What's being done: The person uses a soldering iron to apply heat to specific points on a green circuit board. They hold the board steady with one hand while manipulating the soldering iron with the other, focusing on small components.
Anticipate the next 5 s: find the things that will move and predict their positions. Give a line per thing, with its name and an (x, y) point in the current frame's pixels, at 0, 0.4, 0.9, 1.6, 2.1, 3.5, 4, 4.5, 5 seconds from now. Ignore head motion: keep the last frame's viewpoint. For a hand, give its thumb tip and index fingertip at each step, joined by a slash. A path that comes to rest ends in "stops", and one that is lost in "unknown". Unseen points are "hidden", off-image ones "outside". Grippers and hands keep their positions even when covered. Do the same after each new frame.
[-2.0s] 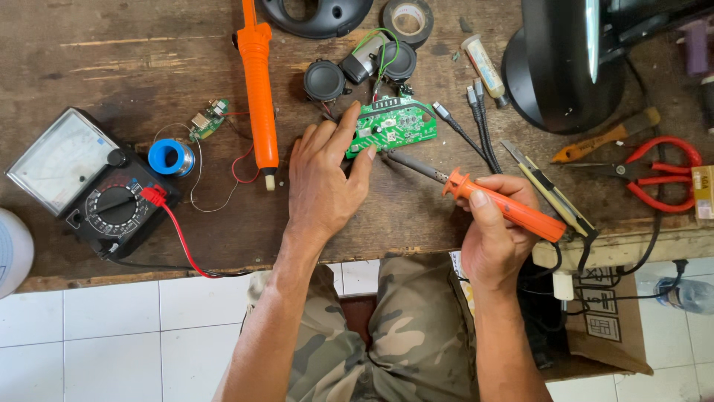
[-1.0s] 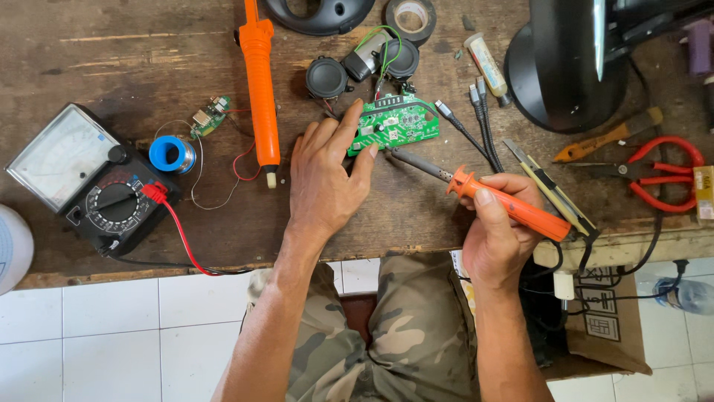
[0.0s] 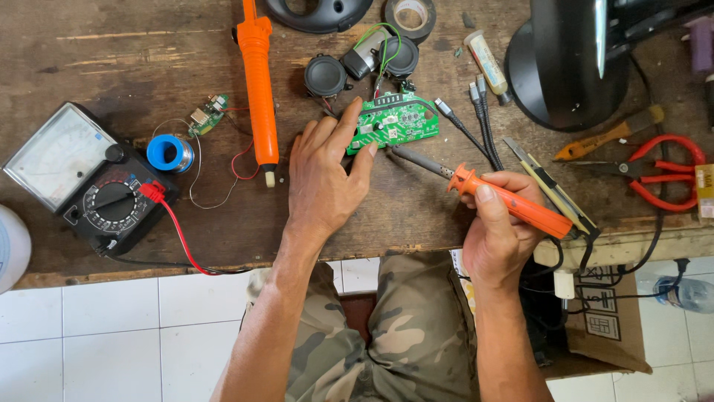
orange soldering iron: (483, 190) (487, 191) (503, 195) (521, 179) (511, 183) (502, 188) (501, 185) stops
left hand: (372, 146)/(361, 101) (373, 147)/(362, 102) (366, 143)/(353, 121) (388, 145)/(383, 90) (385, 155)/(376, 95) (387, 149)/(380, 97) (386, 145)/(375, 93) (388, 148)/(379, 96) (388, 148)/(382, 98)
right hand: (484, 189)/(492, 179) (489, 189)/(496, 179) (516, 194)/(513, 184) (535, 175)/(537, 170) (519, 184)/(523, 171) (504, 188)/(511, 178) (504, 184)/(509, 175) (499, 185)/(504, 174) (497, 185)/(502, 174)

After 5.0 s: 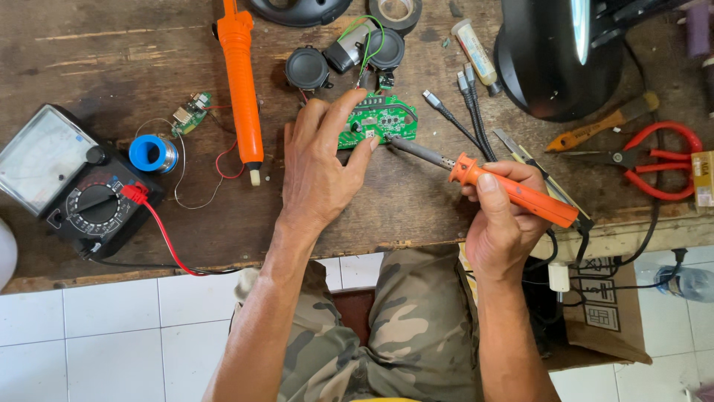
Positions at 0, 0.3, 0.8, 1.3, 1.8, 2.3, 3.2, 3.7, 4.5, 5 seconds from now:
right hand: (484, 179)/(490, 167) (483, 179)/(491, 167) (483, 178)/(491, 166) (481, 179)/(488, 169) (482, 177)/(490, 166) (484, 178)/(491, 168) (487, 178)/(494, 168) (484, 177)/(491, 167) (501, 179)/(501, 176) (503, 181)/(503, 175)

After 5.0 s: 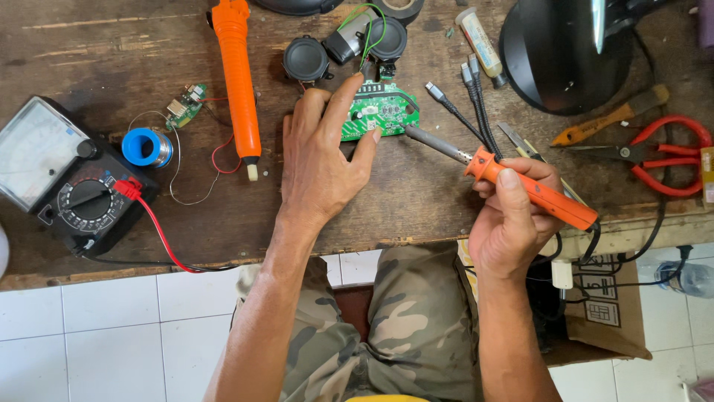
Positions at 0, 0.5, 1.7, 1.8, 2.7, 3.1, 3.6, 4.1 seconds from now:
left hand: (374, 134)/(360, 79) (374, 137)/(368, 89) (374, 136)/(369, 91) (375, 136)/(369, 91) (374, 136)/(369, 91) (374, 135)/(369, 86) (375, 135)/(367, 85) (374, 136)/(370, 92)

